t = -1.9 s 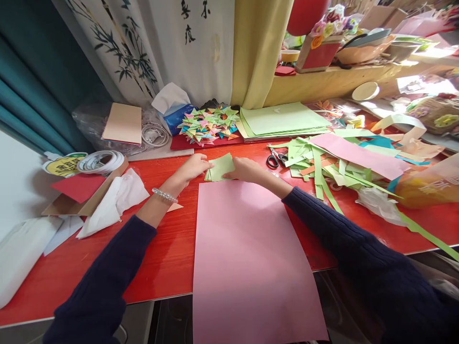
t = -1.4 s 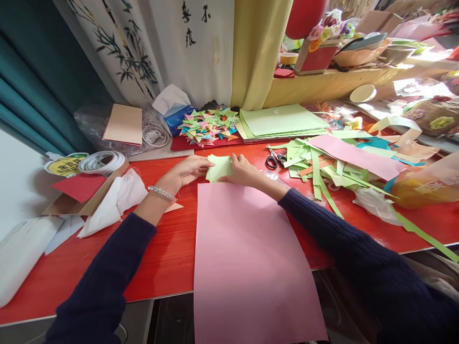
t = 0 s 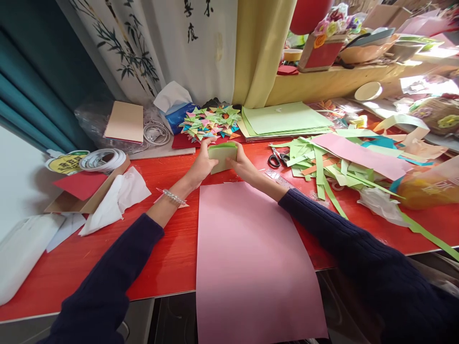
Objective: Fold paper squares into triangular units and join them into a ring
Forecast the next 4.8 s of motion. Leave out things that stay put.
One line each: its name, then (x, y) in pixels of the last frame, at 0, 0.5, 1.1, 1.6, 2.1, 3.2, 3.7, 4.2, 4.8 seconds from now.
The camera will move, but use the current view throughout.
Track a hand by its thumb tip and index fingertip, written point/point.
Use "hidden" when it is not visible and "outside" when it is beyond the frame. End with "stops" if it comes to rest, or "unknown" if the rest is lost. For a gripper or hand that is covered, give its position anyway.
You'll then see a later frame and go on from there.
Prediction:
stack of green paper squares: (223, 156) (223, 148) (231, 143) (235, 143) (232, 142) (235, 147) (233, 146) (228, 148) (221, 157)
pale green paper square: hidden hidden hidden (199, 155) (198, 165) (198, 165) (199, 165) (186, 171) (186, 171)
left hand: (219, 161)/(217, 140) (217, 147)/(212, 143) (211, 145)/(205, 145) (194, 155)/(188, 155) (216, 146)/(207, 150) (181, 151)/(177, 150) (206, 164)/(210, 158) (207, 143)/(205, 146) (213, 150)/(214, 145)
right hand: (227, 157)/(227, 141) (227, 151)/(224, 152) (229, 154)/(229, 147) (237, 149)/(236, 141) (231, 150)/(232, 139) (239, 149)/(238, 145) (235, 151)/(235, 146) (231, 153)/(229, 150) (224, 157)/(221, 154)

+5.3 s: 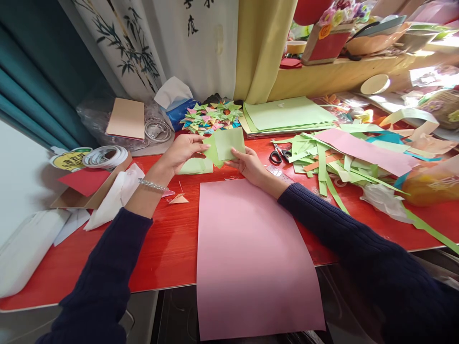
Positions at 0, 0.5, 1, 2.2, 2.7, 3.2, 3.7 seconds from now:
stack of green paper squares: (226, 146) (224, 148) (236, 139) (226, 144) (195, 165) (195, 165) (198, 167)
left hand: (213, 146)/(211, 143) (208, 144)/(203, 147) (196, 146)/(190, 149) (205, 142)/(200, 142) unknown
right hand: (231, 149)/(229, 147) (229, 151)/(226, 149) (239, 145)/(240, 143) (229, 148)/(228, 152) (233, 145)/(234, 151) (227, 152)/(231, 159) (240, 138)/(242, 139)

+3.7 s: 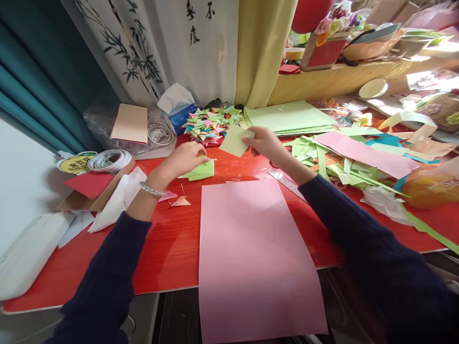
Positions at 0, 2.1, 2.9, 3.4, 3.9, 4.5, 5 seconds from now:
stack of green paper squares: (200, 170) hidden (191, 166) (192, 164) (193, 153) (186, 159) (185, 159)
pale green paper square: (236, 140) (144, 170) stops
left hand: (211, 159)/(207, 157) (196, 170)/(201, 164) (190, 155)/(180, 157) unknown

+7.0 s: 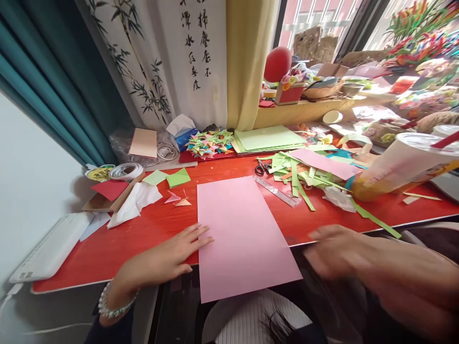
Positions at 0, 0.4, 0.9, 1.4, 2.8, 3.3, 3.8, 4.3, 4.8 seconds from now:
large pink paper sheet: (240, 232) (237, 220) (240, 207) (243, 204) (237, 211) stops
stack of green paper squares: (178, 178) (178, 178) (178, 178) (178, 178) (178, 178) (181, 176) (185, 167) (190, 158) (183, 160)
left hand: (197, 263)/(216, 237) (206, 228)/(213, 232) (210, 223)/(224, 224) (228, 200)/(219, 208) (147, 176)/(152, 171) (169, 177)/(172, 175) (172, 171)/(173, 173) (173, 176)/(170, 173) (178, 169)/(173, 172)
right hand: (353, 279)/(312, 238) (268, 264)/(264, 234) (280, 248)/(266, 235) (278, 245)/(272, 232) (257, 224)/(248, 232) (186, 167)/(186, 170) unknown

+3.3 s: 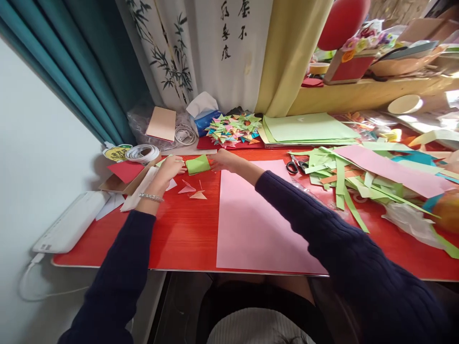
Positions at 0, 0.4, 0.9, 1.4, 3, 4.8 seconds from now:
stack of green paper squares: (198, 164) (204, 155) (210, 144) (202, 147) (205, 150) (202, 153)
left hand: (185, 164)/(188, 162) (188, 158)/(190, 160) (189, 163)/(186, 160) (196, 156)/(190, 160) (186, 147)/(188, 151) (192, 153)/(190, 155)

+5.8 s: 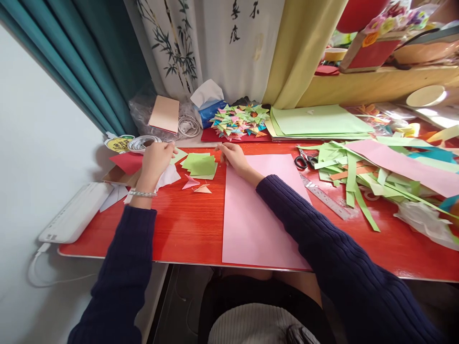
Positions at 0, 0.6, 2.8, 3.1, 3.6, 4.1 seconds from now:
stack of green paper squares: (200, 164) (203, 162) (212, 147) (208, 149) (211, 146) (210, 144)
pale green paper square: (203, 176) (203, 176) (173, 146) hidden hidden hidden
left hand: (179, 148)/(177, 158) (205, 167)/(193, 166) (174, 145)/(168, 138) (200, 149)/(195, 156) (194, 148)/(190, 149) (195, 143)/(195, 134)
right hand: (218, 144)/(216, 153) (207, 173)/(211, 153) (215, 148)/(214, 147) (210, 149)/(209, 147) (217, 145)/(216, 144) (217, 144)/(217, 141)

